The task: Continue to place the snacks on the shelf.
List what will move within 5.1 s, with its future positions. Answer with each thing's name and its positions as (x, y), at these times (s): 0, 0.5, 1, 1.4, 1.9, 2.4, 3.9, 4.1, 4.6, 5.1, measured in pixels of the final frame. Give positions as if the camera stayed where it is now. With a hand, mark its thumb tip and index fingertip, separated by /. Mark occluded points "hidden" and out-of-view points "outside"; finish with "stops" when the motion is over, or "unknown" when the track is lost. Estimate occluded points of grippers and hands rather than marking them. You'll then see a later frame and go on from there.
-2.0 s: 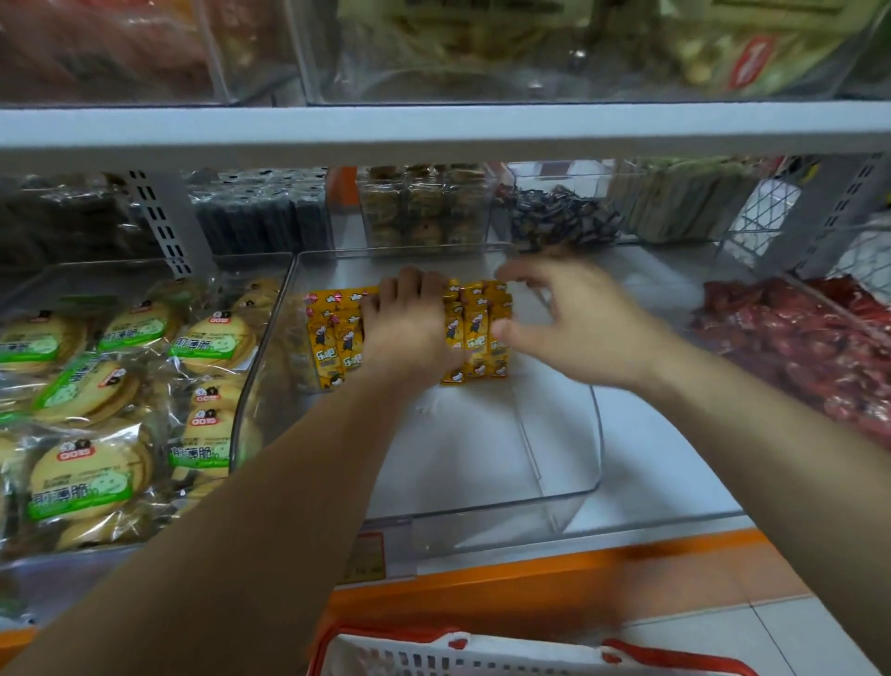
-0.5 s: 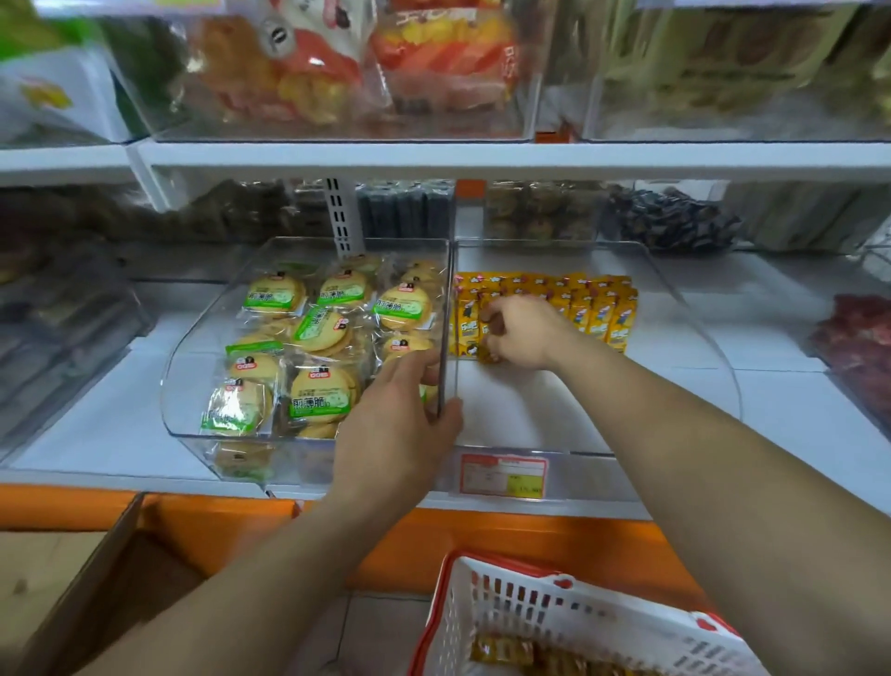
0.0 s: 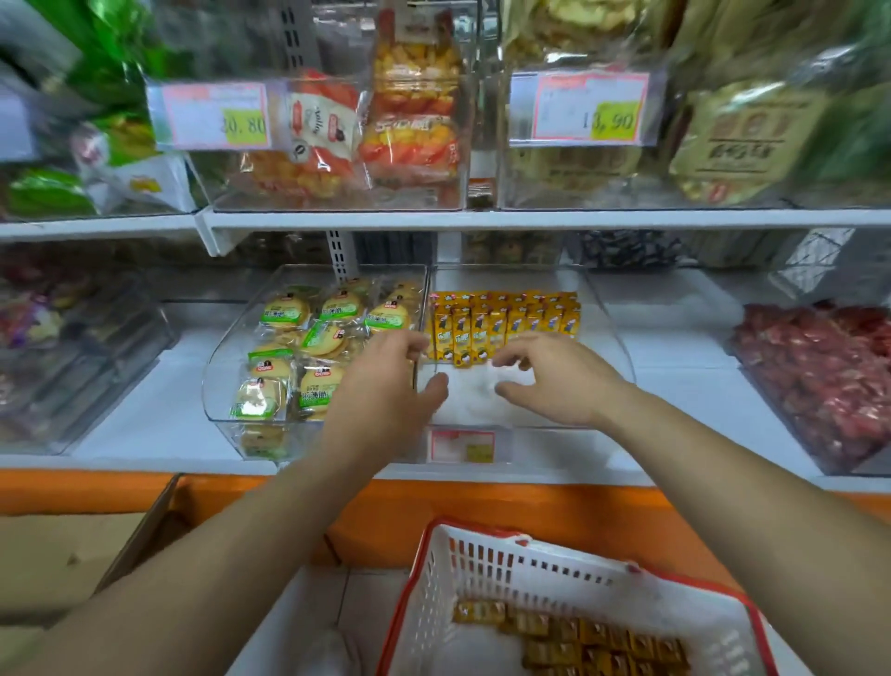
yellow snack packet: hidden hidden hidden hidden hidden hidden hidden hidden (553, 597) (673, 525)
yellow snack packet: hidden hidden hidden hidden hidden hidden hidden hidden (565, 654) (631, 594)
yellow snack packet: hidden hidden hidden hidden hidden hidden hidden hidden (532, 646) (568, 529)
yellow snack packet: hidden hidden (490, 613) (496, 625) outside outside (489, 653) (489, 645) (501, 616) (511, 496)
left hand: (446, 371)/(426, 337) (520, 618)/(506, 597) (495, 631)/(478, 605) (502, 636)/(486, 616) outside outside (511, 661)/(495, 668) (512, 651)/(495, 659) (539, 620)/(521, 622) (600, 539)/(575, 512)
right hand: (496, 387)/(493, 366) (592, 609)/(586, 594) (545, 654)/(547, 620) (549, 645)/(551, 627) (589, 661)/(587, 633) (552, 658)/(547, 622) outside/(522, 630) (532, 671)/(523, 624) (554, 619)/(548, 578) (645, 599)/(688, 534)

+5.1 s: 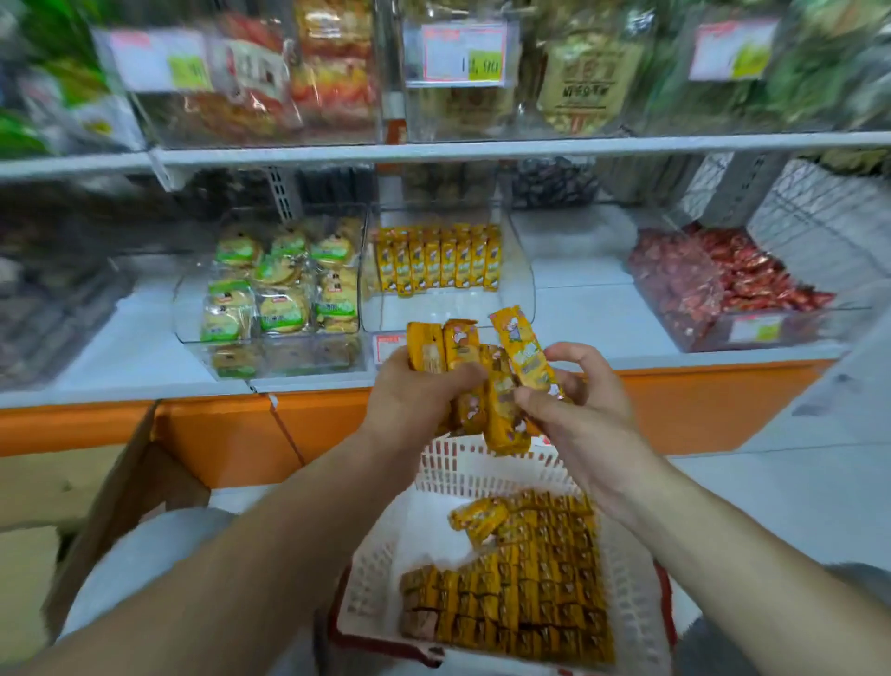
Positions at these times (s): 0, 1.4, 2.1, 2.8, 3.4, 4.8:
yellow snack packet: (525, 351) (436, 249) (383, 263) (346, 242) stops
yellow snack packet: (503, 401) (397, 301) (343, 308) (381, 305) (419, 300) (380, 255)
yellow snack packet: (465, 371) (369, 281) (321, 295) (352, 290) (380, 297) (414, 315)
yellow snack packet: (426, 354) (333, 268) (285, 280) (316, 276) (344, 283) (384, 303)
left hand: (485, 372)/(471, 361) (393, 284)/(365, 261) (340, 295)/(313, 277) (372, 284)/(354, 275) (385, 288)/(376, 278) (416, 330)/(411, 306)
right hand: (508, 400)/(536, 357) (422, 248)/(438, 253) (384, 269)/(391, 238) (374, 269)/(371, 245) (419, 281)/(424, 248) (410, 291)/(397, 262)

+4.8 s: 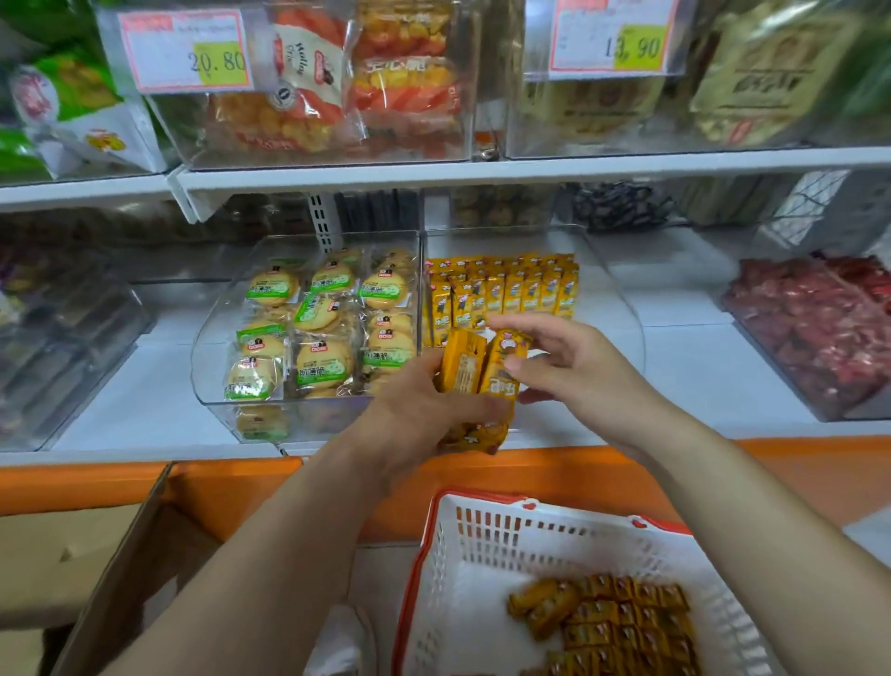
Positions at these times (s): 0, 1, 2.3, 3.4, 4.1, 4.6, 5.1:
yellow snack packet: (500, 385) (522, 351) (483, 313) stops
yellow snack packet: (462, 371) (450, 359) (441, 356) (496, 324) (501, 312) stops
left hand: (509, 411)/(497, 374) (479, 367)/(440, 322) (452, 372)/(426, 339) (465, 342)/(438, 318) (458, 389)/(418, 354) (524, 431)/(509, 414) (555, 618)/(535, 593)
right hand: (502, 357)/(485, 319) (510, 351)/(530, 299) (496, 311)/(486, 286) (501, 312)/(504, 279) (505, 301)/(502, 278) (560, 369)/(559, 347) (617, 588)/(609, 580)

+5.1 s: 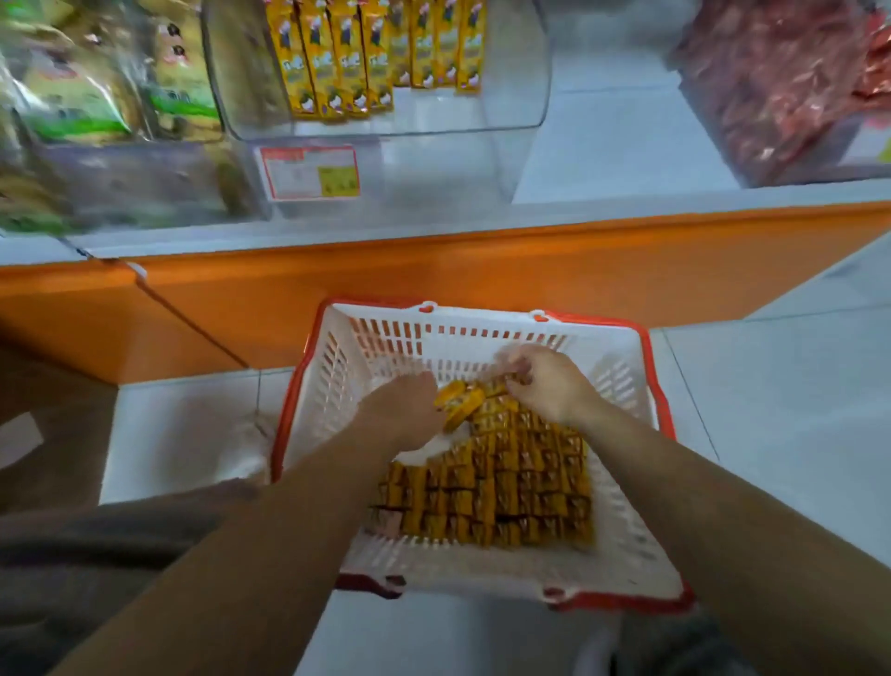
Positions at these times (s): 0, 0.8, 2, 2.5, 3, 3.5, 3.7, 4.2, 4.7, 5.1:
yellow snack packet: hidden hidden (593, 362) (634, 281) (616, 247) (598, 243) (604, 222) (536, 213) (512, 150) (463, 37)
yellow snack packet: hidden hidden (573, 311) (571, 240) (558, 223) (546, 194) (541, 194) (437, 139) (424, 129) (343, 37)
yellow snack packet: hidden hidden (513, 271) (513, 211) (488, 180) (482, 193) (486, 193) hidden hidden hidden
yellow snack packet: (465, 407) (461, 405) (473, 306) (469, 214) (439, 170) (426, 168) (442, 167) (364, 120) (339, 103) (236, 5)
left hand: (446, 412)/(431, 394) (469, 431)/(449, 396) (540, 305)/(507, 268) (557, 214)/(515, 208) (546, 148)/(481, 166) (537, 156)/(491, 176) (549, 143)/(504, 172) (479, 127)/(439, 148) (463, 117)/(436, 131) (375, 16)/(342, 31)
right hand: (509, 381)/(503, 375) (494, 413)/(504, 380) (590, 324)/(571, 251) (608, 174)/(584, 133) (567, 153)/(535, 139) (576, 136)/(534, 120) (563, 123)/(536, 125) (559, 161)/(547, 121) (524, 168)/(572, 187) (446, 51)/outside

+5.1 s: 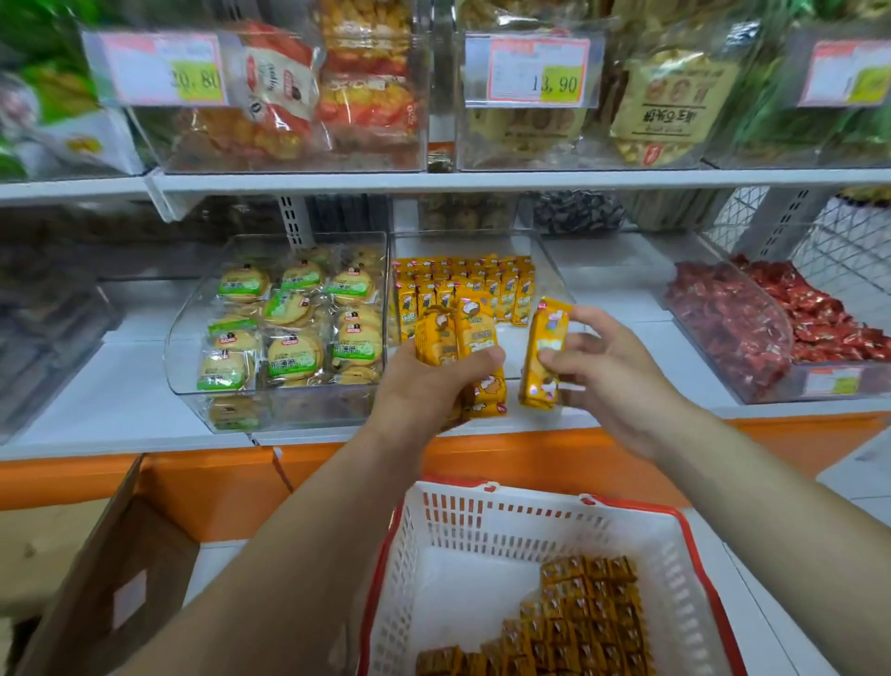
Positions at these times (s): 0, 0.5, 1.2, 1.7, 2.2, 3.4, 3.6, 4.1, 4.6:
yellow snack packet: (544, 354) (484, 302) stops
yellow snack packet: (480, 354) (424, 347) (437, 355) (534, 403) (547, 369) (500, 307) stops
yellow snack packet: hidden hidden hidden hidden (490, 367) (433, 354) (432, 350) (522, 385) (553, 369)
yellow snack packet: (437, 351) (385, 332) (399, 336) (496, 378) (457, 356) (405, 337) (403, 335) (489, 376) (474, 370)
left hand: (503, 354)/(475, 344) (441, 345)/(405, 321) (454, 349)/(421, 327) (559, 405)/(528, 376) (512, 358)/(495, 351) (441, 343)/(427, 333) (441, 341)/(428, 332) (521, 398)/(523, 371) (504, 369)/(504, 356)
right hand: (534, 358)/(541, 314) (492, 299)/(490, 273) (487, 308)/(483, 293) (555, 382)/(539, 349) (564, 376)/(575, 367) (503, 297)/(497, 276) (495, 296)/(500, 264) (539, 358)/(531, 316) (553, 380)/(586, 376)

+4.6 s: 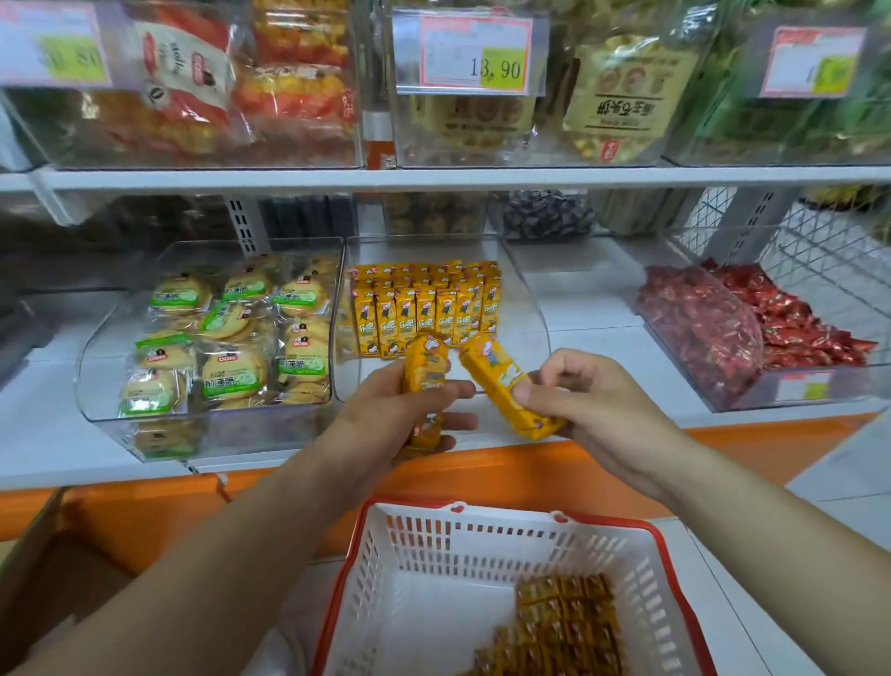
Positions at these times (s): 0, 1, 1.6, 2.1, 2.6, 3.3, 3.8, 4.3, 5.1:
yellow snack packet: (510, 386) (503, 302) (486, 312) (489, 315) (489, 315) (489, 315) (489, 315) (489, 315) hidden
yellow snack packet: (426, 387) (416, 377) (410, 381) (447, 384) (444, 385) (528, 348) (528, 318) (475, 295) (495, 308)
left hand: (458, 386)/(460, 371) (435, 375)/(428, 366) (429, 377)/(423, 372) (464, 386)/(456, 374) (464, 377)/(435, 348) (496, 322)/(481, 307) (464, 312)/(461, 280) (455, 309)/(447, 282) (469, 343)/(463, 333)
right hand: (510, 398)/(546, 393) (503, 302)/(501, 272) (489, 302)/(480, 283) (475, 349)/(462, 326) (471, 416)/(479, 412) (533, 329)/(537, 300) (531, 317)/(524, 289) (477, 291)/(468, 264) (493, 323)/(497, 310)

